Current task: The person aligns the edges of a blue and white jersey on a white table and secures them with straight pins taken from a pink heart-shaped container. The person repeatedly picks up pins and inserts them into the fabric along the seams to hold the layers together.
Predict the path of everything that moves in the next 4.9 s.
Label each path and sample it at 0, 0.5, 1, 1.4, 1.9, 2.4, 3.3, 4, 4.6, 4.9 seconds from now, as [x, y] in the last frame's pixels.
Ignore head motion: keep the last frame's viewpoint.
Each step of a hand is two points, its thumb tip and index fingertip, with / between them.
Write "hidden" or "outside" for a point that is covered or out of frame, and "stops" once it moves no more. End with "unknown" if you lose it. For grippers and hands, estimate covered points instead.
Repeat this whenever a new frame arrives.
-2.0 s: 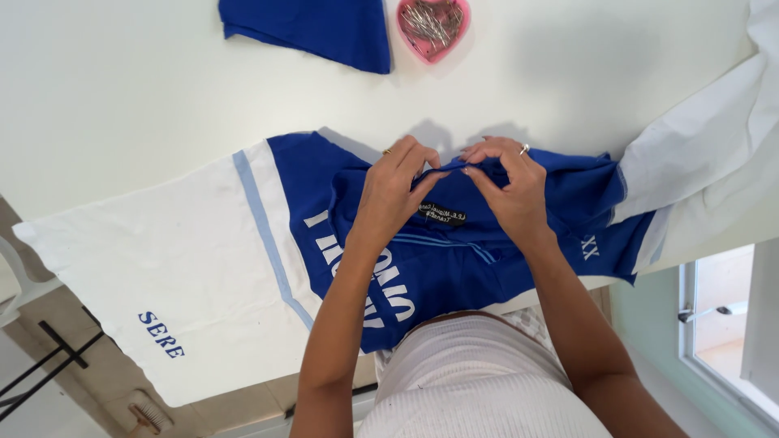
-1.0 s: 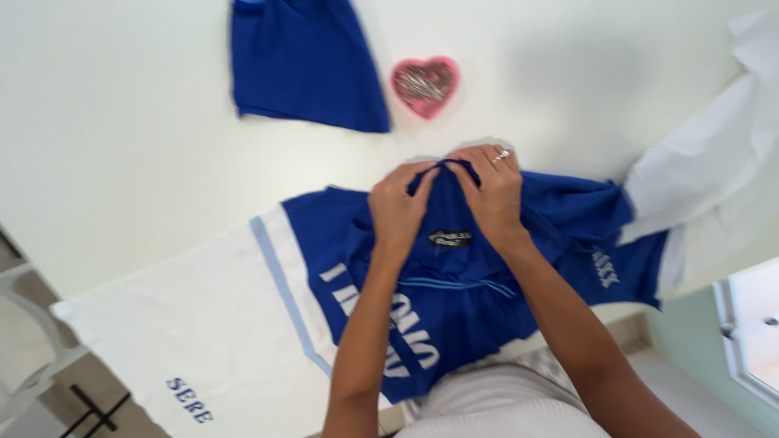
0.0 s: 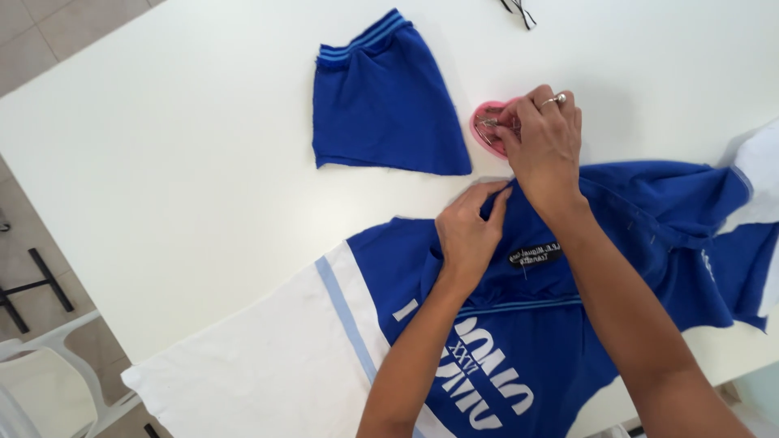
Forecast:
straight pin: hidden [507, 130] [511, 124] [520, 182] [519, 200] [513, 202] [508, 204] hidden hidden hidden
left hand: [508, 190]/[508, 186] [507, 189]/[509, 184] [506, 193]/[508, 186] [514, 192]/[515, 183] [520, 188]/[523, 178] [521, 192]/[524, 185] [506, 195]/[505, 183] [491, 227]/[478, 205] [497, 209]/[497, 209] [503, 214]/[495, 208]
right hand: [499, 133]/[508, 124] [508, 133]/[517, 126] [515, 125]/[523, 124] [529, 186]/[536, 182] [525, 206]/[528, 205] [516, 209]/[517, 210] [511, 206]/[521, 207] [505, 208]/[515, 193] [514, 200]/[520, 191] [515, 198]/[522, 189]

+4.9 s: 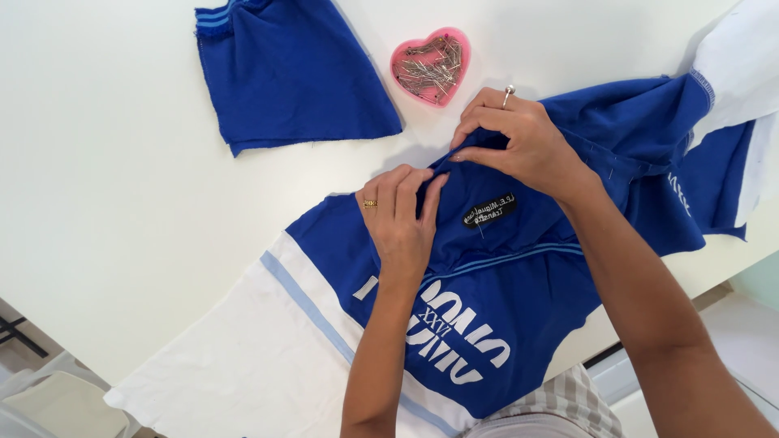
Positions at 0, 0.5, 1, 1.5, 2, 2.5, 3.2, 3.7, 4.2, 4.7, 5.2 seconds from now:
left hand: [442, 174]/[429, 171] [438, 171]/[430, 190] [449, 174]/[436, 175] [452, 174]/[430, 163] [439, 162]/[441, 160] [445, 173]/[420, 161] [440, 162]/[439, 159] [441, 165]/[437, 162] [435, 161]/[438, 148] stops
right hand: [452, 153]/[457, 142] [449, 155]/[459, 141] [454, 158]/[460, 143] [459, 148]/[460, 145] [457, 150]/[458, 143] [448, 155]/[448, 153] [448, 150]/[446, 146] [448, 152]/[447, 150] [445, 153]/[443, 145] [435, 78]/[434, 65] [442, 69]/[440, 71]

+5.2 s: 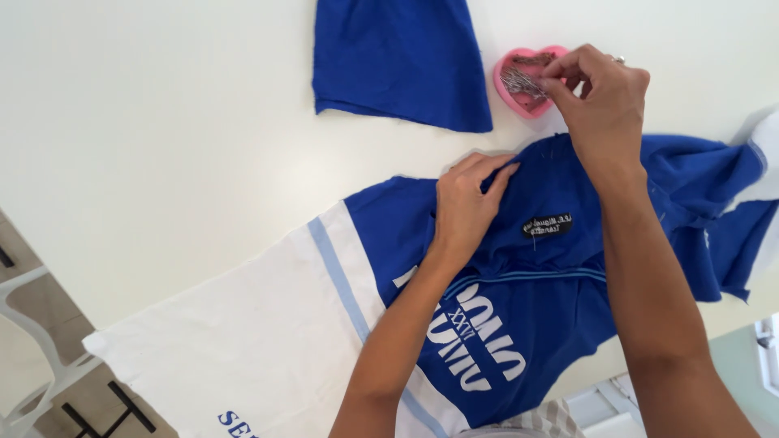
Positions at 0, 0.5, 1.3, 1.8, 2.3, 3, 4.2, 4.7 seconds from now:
blue and white jersey: [499, 277] [502, 273] [517, 272] stops
straight pin: [537, 80] [558, 121] [525, 169] [524, 166] [520, 171] hidden hidden hidden
left hand: [515, 166]/[516, 157] [514, 167]/[515, 157] [522, 158]/[531, 145] [524, 160]/[531, 150] [523, 163]/[530, 155] [510, 158]/[518, 145] [522, 182]/[503, 194] [512, 184]/[498, 161]
right hand: [544, 80]/[545, 81] [570, 116]/[570, 115] [534, 170]/[534, 165] [527, 170]/[533, 160] [521, 172]/[546, 158] [527, 163]/[562, 161] [530, 174]/[533, 164] [529, 167]/[527, 162]

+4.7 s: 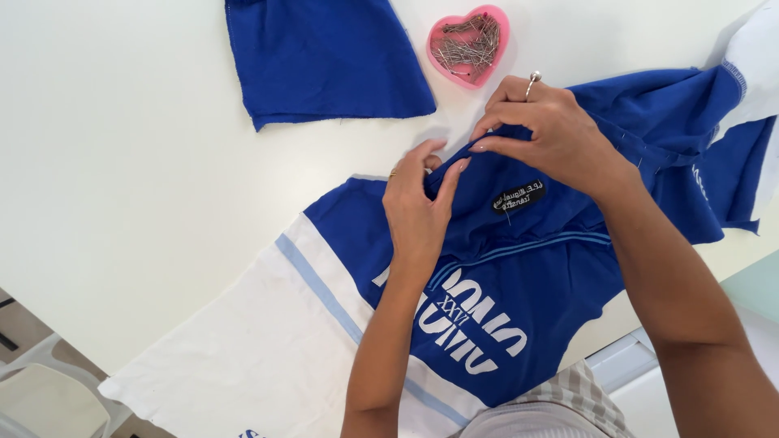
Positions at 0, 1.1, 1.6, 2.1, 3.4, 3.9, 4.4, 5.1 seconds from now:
straight pin: hidden hidden [461, 48] [464, 45] [456, 161] stops
left hand: [463, 162]/[443, 142] [449, 155]/[446, 148] [447, 155]/[445, 150] [447, 155]/[444, 148] [451, 151]/[454, 142] [450, 152]/[453, 145] stops
right hand: [476, 142]/[474, 137] [472, 52]/[479, 42] [467, 47]/[468, 44] [466, 43]/[469, 40] [460, 167]/[477, 151] [463, 173]/[485, 157] [454, 164]/[482, 154] [455, 162]/[489, 162]

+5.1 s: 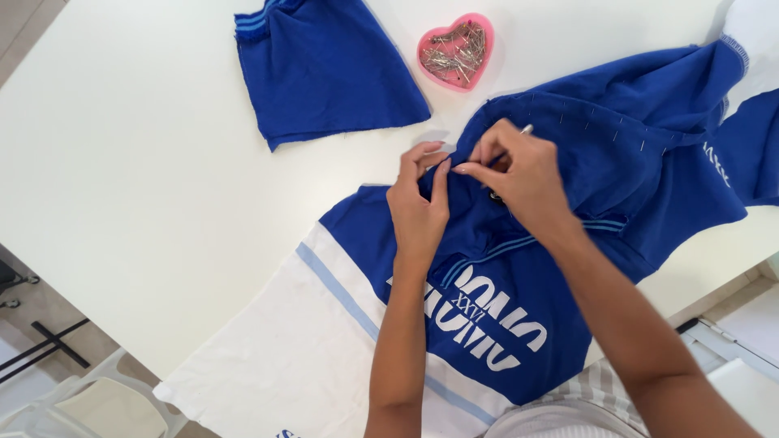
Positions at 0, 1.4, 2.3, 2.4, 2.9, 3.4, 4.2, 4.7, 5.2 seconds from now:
straight pin: hidden hidden hidden hidden hidden hidden hidden [448, 65] [463, 96]
left hand: [446, 161]/[439, 142] [426, 191]/[412, 205] [437, 182]/[436, 173] [437, 179]/[427, 178] [439, 177]/[432, 174] [436, 179]/[427, 183] [428, 178]/[428, 169] [425, 180]/[423, 179] [435, 180]/[428, 162]
right hand: [454, 164]/[486, 162] [467, 169]/[466, 154] [449, 160]/[455, 158] [447, 162]/[449, 159] [446, 165]/[449, 158] [450, 166]/[454, 156] [464, 59]/[478, 53] [457, 67]/[460, 55] [469, 86]/[462, 88]

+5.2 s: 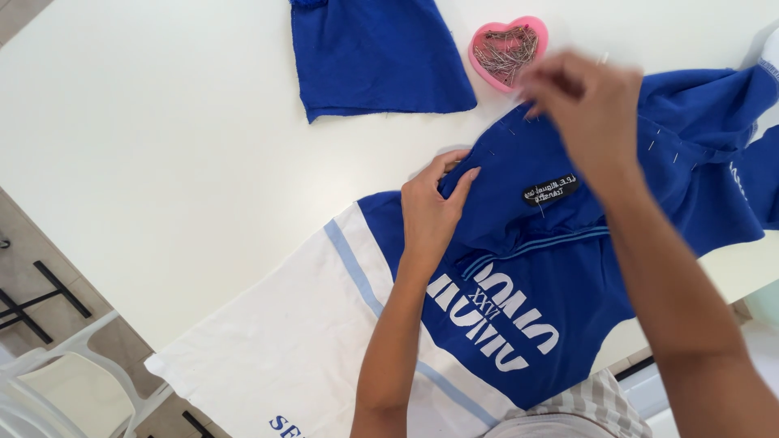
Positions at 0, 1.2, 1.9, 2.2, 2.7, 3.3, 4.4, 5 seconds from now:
blue and white jersey: [511, 253] [515, 252] [513, 253] [511, 253] [512, 252] [512, 252] [560, 300] [575, 306]
straight pin: [517, 88] [469, 168] [472, 175] [467, 175] [469, 178] hidden hidden hidden
left hand: [477, 169]/[470, 151] [464, 166]/[466, 160] [472, 172]/[472, 167] [462, 163]/[464, 158] [463, 167]/[458, 157] [464, 204]/[451, 189] [509, 309]/[518, 323] [476, 240]/[470, 240]
right hand: [525, 78]/[518, 79] [480, 174]/[474, 165] [473, 178]/[478, 177] [469, 183]/[472, 176] [473, 183]/[491, 175] [497, 182]/[493, 170] [524, 188]/[529, 172] [532, 230]/[544, 225]

